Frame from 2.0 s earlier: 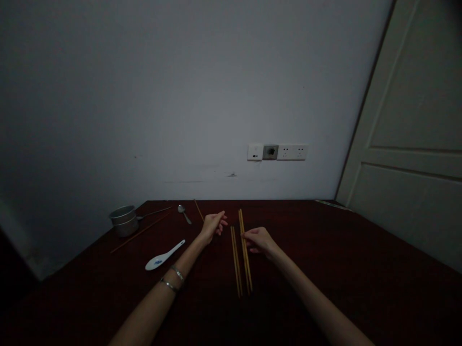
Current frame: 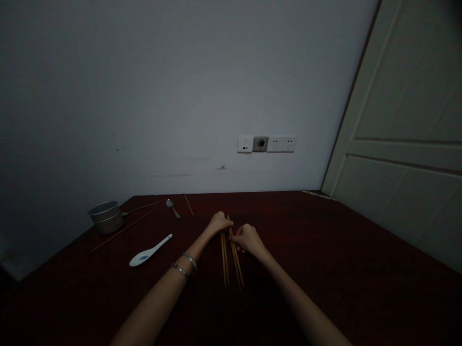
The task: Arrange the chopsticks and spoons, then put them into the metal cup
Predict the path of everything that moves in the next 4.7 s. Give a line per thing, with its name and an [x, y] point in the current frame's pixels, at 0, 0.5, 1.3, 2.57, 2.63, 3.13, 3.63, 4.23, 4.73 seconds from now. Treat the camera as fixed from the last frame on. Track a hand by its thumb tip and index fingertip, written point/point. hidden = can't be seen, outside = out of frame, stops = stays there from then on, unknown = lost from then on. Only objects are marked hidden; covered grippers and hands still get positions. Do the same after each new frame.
single wooden chopstick: [123, 231] [123, 231] [123, 231] [131, 223] [132, 223] [131, 224] [132, 213] [194, 195] [223, 208]
single wooden chopstick: [188, 204] [188, 204] [188, 204] [188, 204] [188, 204] [187, 205] [190, 201] [209, 194] [230, 208]
left hand: [231, 224]/[228, 228] [233, 228]/[229, 224] [233, 227]/[230, 223] [135, 223]/[134, 222] [135, 224]/[134, 222] [135, 224]/[136, 223] [142, 211]/[142, 212] [199, 187]/[199, 191] [225, 198]/[226, 202]
right hand: [231, 238]/[235, 241] [232, 245]/[237, 247] [229, 241]/[236, 250] [189, 202]/[191, 203] [187, 203]/[190, 202] [186, 203]/[188, 201] [188, 199]/[192, 198] [211, 187]/[211, 190] [230, 202]/[229, 204]

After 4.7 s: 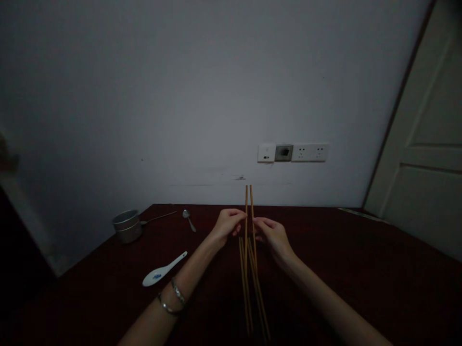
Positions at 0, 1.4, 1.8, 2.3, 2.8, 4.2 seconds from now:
single wooden chopstick: [246, 231] [254, 244] [267, 260] [270, 265] [269, 278] [269, 284]
single wooden chopstick: [254, 231] [256, 244] [268, 260] [272, 265] [271, 278] [271, 284]
left hand: [247, 215]/[247, 219] [257, 227]/[255, 231] [269, 239]/[265, 244] [264, 240]/[260, 247] [254, 254]/[258, 258] [265, 280]/[269, 284]
right hand: [254, 221]/[251, 222] [259, 220]/[259, 223] [262, 220]/[262, 225] [262, 225]/[264, 230] [259, 238]/[262, 245] [255, 252]/[264, 250]

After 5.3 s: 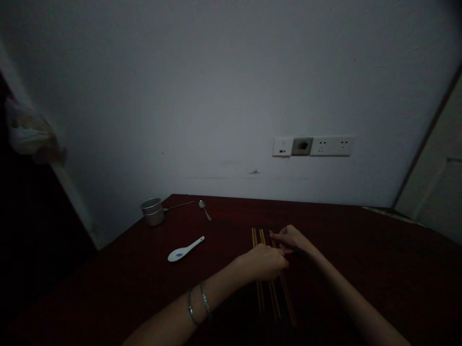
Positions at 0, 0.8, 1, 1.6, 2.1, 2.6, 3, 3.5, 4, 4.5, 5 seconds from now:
white ceramic soup spoon: [185, 251] [185, 251] [185, 251] [185, 251] [230, 228] [268, 230] [267, 231] [284, 231] [285, 242] [286, 248] [285, 248]
left hand: [279, 269]/[282, 272] [208, 236]/[209, 225] [204, 241]/[204, 231] [200, 246]/[200, 246] [241, 216]/[241, 218] [278, 216]/[277, 216] [279, 216]/[279, 216] [251, 203]/[252, 210] [240, 210]/[241, 217] [239, 213]/[241, 219] [240, 214]/[242, 220]
right hand: [268, 234]/[279, 243] [283, 212]/[286, 220] [285, 211]/[287, 219] [286, 212]/[288, 220] [280, 206]/[282, 215] [278, 205]/[278, 210] [275, 207]/[276, 213] [289, 210]/[288, 215] [284, 221]/[284, 226] [281, 225]/[283, 230] [279, 226]/[282, 231]

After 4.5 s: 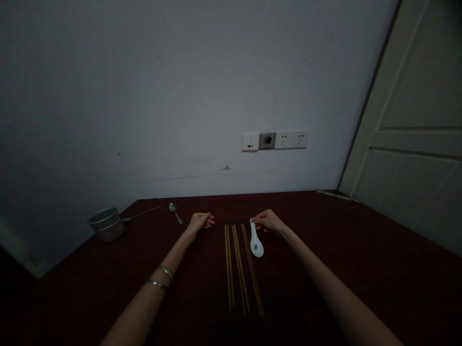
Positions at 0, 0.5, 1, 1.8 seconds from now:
right hand: [251, 219]/[253, 224] [249, 220]/[252, 225] [250, 220]/[253, 225] [266, 210]/[265, 218]

